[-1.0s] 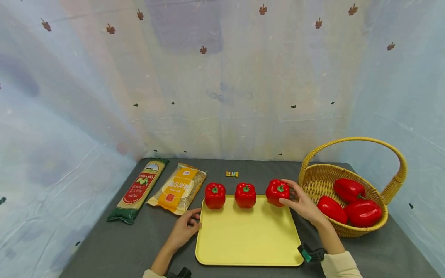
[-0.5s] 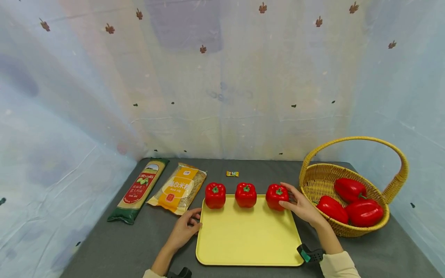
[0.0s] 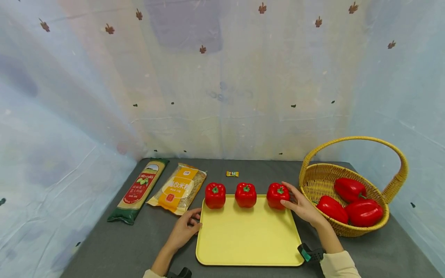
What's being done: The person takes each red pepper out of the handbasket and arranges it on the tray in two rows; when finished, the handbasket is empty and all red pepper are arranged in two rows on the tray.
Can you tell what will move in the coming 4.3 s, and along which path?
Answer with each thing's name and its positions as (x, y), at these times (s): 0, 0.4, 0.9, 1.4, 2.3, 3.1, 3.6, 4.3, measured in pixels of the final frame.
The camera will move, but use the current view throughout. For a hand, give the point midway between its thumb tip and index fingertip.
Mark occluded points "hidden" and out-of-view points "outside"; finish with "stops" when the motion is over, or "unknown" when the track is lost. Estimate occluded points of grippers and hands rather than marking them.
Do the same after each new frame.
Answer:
right hand: (279, 192) (279, 192) (277, 193) (278, 192) (296, 180) (328, 169) (338, 166) (338, 172)

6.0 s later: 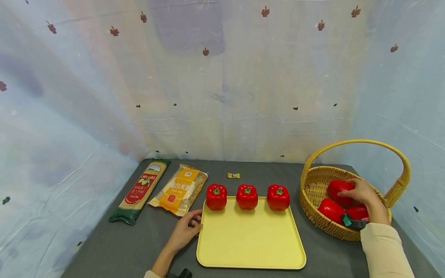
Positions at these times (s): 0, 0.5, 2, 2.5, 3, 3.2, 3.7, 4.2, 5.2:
red bell pepper: (341, 192) (339, 192) (340, 180) (291, 187) (256, 195) (246, 197) (234, 205) (225, 215) (222, 225)
right hand: (343, 188) (337, 190) (342, 176) (292, 185) (253, 194) (243, 197) (228, 203) (220, 214) (216, 225)

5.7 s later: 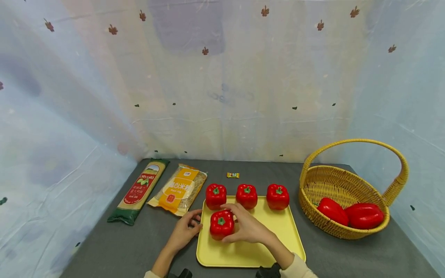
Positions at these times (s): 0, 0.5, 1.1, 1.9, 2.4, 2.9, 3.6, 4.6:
red bell pepper: (222, 225) (221, 224) (214, 220) stops
right hand: (218, 223) (221, 224) (215, 220) (212, 219) (214, 218) (236, 210) (298, 188) (318, 183)

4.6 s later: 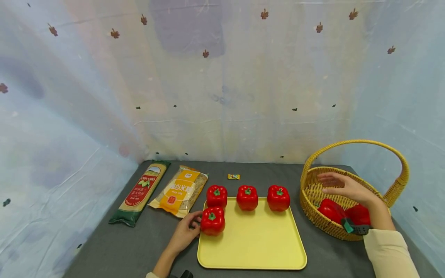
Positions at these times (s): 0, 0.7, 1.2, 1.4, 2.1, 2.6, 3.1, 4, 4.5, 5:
red bell pepper: (332, 212) (332, 212) (332, 212) (332, 212) (329, 209) (326, 202) (327, 186) (313, 194) (280, 202) (260, 212)
right hand: (319, 184) (318, 189) (316, 200) (316, 203) (317, 208) (318, 192) (322, 181) (308, 191) (272, 200) (252, 210)

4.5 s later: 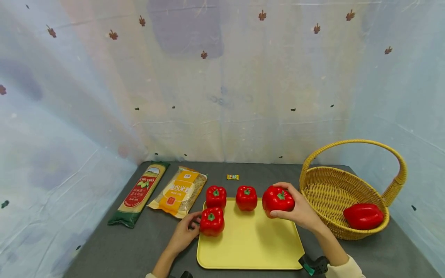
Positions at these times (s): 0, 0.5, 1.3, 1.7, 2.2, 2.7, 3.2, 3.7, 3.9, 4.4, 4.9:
red bell pepper: (278, 202) (259, 211) (253, 221) (253, 222) (254, 225) (253, 225) (250, 221) stops
right hand: (271, 200) (251, 210) (245, 221) (244, 222) (248, 226) (252, 225) (249, 222) (248, 221) (248, 221) (251, 219) (267, 212)

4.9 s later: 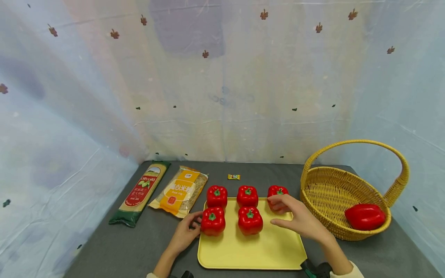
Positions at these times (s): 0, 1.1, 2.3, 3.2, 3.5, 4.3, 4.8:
red bell pepper: (365, 217) (365, 217) (365, 217) (365, 217) (365, 217) (360, 217) (346, 196)
right hand: (268, 212) (320, 185) (346, 182) (346, 196) (346, 202) (348, 212) (337, 189)

